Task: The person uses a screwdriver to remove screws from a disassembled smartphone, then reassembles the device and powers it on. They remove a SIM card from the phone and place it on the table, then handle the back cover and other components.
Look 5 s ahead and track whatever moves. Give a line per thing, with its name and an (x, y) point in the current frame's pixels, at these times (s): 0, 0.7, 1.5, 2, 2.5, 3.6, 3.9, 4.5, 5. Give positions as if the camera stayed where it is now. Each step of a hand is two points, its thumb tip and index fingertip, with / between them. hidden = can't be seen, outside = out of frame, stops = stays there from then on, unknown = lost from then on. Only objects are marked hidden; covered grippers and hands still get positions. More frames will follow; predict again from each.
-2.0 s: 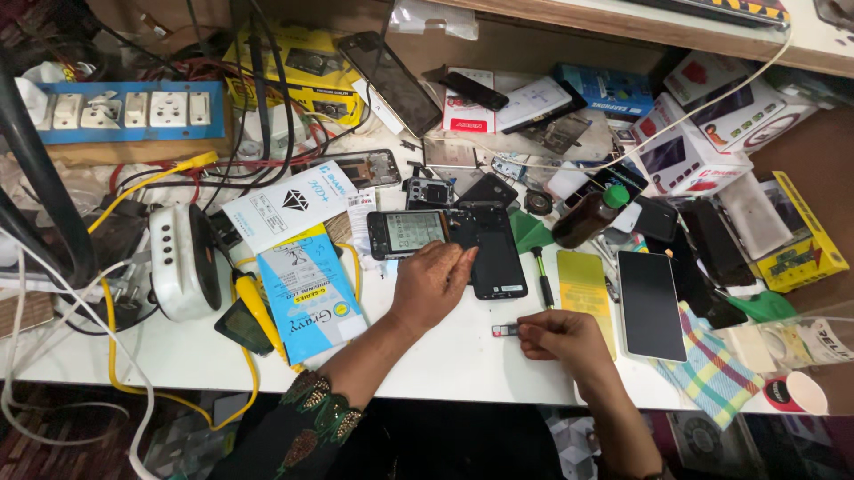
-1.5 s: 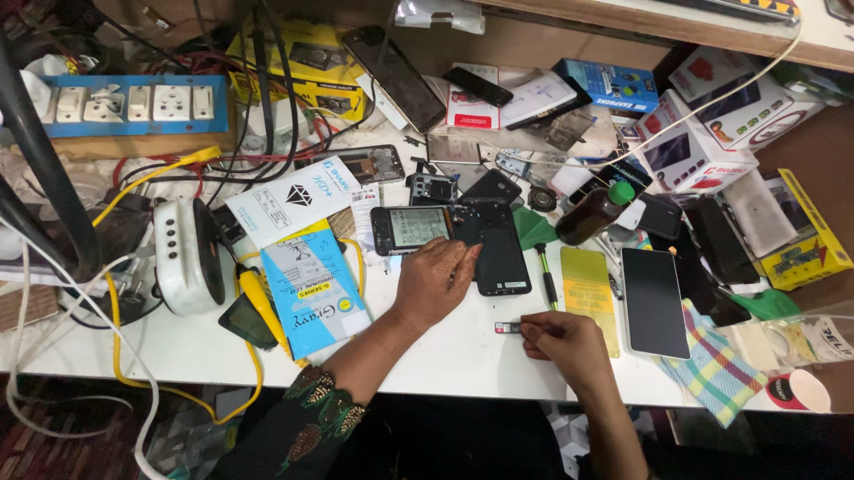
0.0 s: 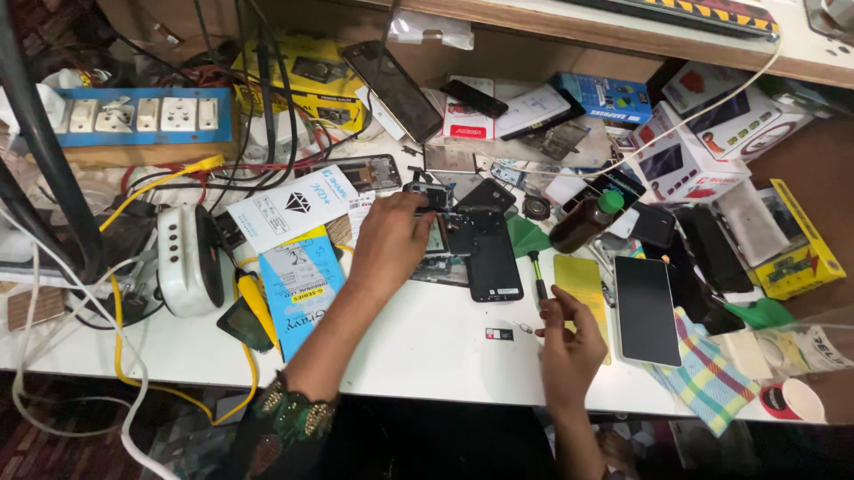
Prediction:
smartphone with white-labelled battery: (432, 236) (421, 238) (426, 234) (469, 233) (485, 269) (407, 246) (427, 259) (428, 262) (416, 256)
black phone back cover: (492, 257) (492, 257) (492, 257) (492, 257) hidden (497, 243) (508, 239) (508, 243) (584, 278)
left hand: (430, 217)/(422, 202) (431, 221)/(406, 198) (438, 225)/(423, 217) (461, 220)/(451, 231) (460, 232)/(483, 247) (387, 216)/(418, 215) (402, 224)/(446, 233) (411, 225)/(455, 239) (396, 219)/(436, 229)
right hand: (550, 306)/(552, 290) (553, 307)/(555, 294) (547, 307)/(548, 294) (518, 293)/(513, 272) (495, 299)/(507, 261) (528, 253)/(525, 242) (538, 255)/(536, 241) (538, 260)/(537, 245) (614, 293)/(586, 275)

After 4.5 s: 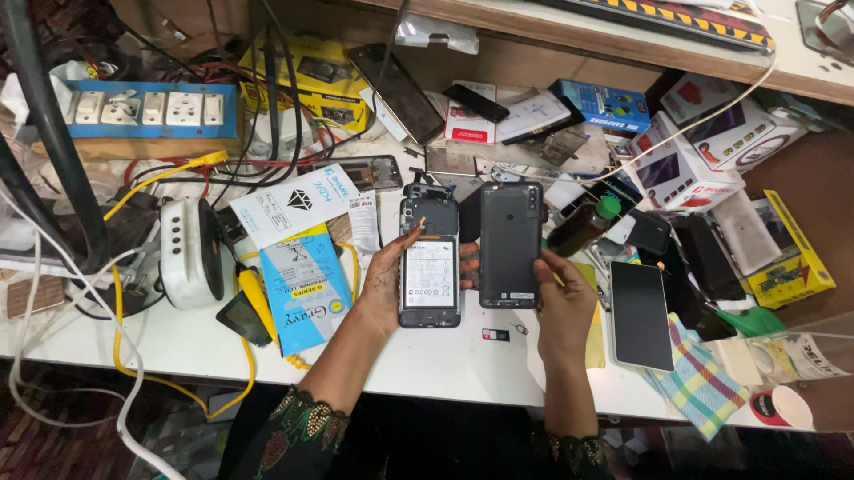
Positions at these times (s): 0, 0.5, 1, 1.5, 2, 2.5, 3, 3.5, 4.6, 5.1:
smartphone with white-labelled battery: (430, 263) (417, 257) (411, 253) (404, 248) (402, 246) (398, 245) (391, 242) (390, 244) (414, 253) (416, 256)
black phone back cover: (510, 247) (584, 285) (531, 317) (476, 362) (495, 331) (443, 314) (446, 307) (454, 300) (545, 270) (510, 246)
left hand: (414, 225)/(458, 241) (400, 219)/(439, 230) (385, 218)/(429, 221) (374, 215)/(426, 214) (358, 211)/(423, 207) (343, 212)/(415, 206) (336, 213)/(402, 201) (335, 213)/(400, 201) (367, 216)/(430, 211) (373, 219)/(434, 217)
right hand: (540, 265)/(539, 250) (615, 301)/(587, 282) (530, 343)/(540, 300) (476, 400)/(482, 346) (495, 362)/(515, 320) (450, 334)/(471, 303) (400, 364)/(393, 317) (435, 366)/(410, 327) (578, 317)/(550, 278) (502, 283)/(521, 242)

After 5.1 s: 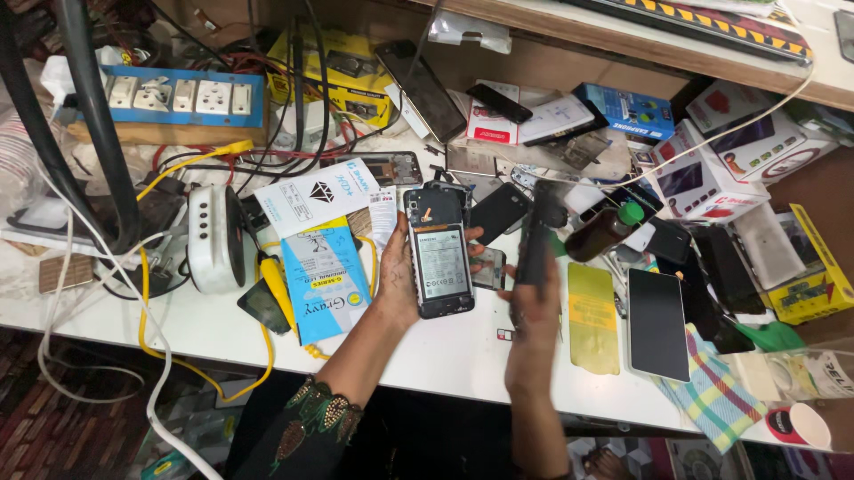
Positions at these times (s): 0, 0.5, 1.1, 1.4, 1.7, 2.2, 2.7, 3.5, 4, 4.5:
smartphone with white-labelled battery: (438, 252) (432, 250) (440, 250) (450, 261) (463, 277) (478, 300) (483, 300) (472, 283) stops
black phone back cover: (538, 247) (445, 248) (444, 250) (451, 261) (463, 277) (478, 300) (483, 300) (472, 283) stops
left hand: (398, 213)/(458, 214) (405, 212)/(461, 214) (404, 213)/(467, 219) (446, 244)/(472, 244) (456, 255)/(485, 258) (487, 292)/(512, 277) (490, 289)/(515, 277) (477, 273)/(504, 258) stops
right hand: (526, 283)/(546, 244) (419, 279)/(449, 234) (419, 280)/(447, 239) (448, 278)/(456, 252) (498, 250)/(497, 232) (474, 233)/(477, 246) (476, 229)/(484, 248) (516, 214)/(503, 243) stops

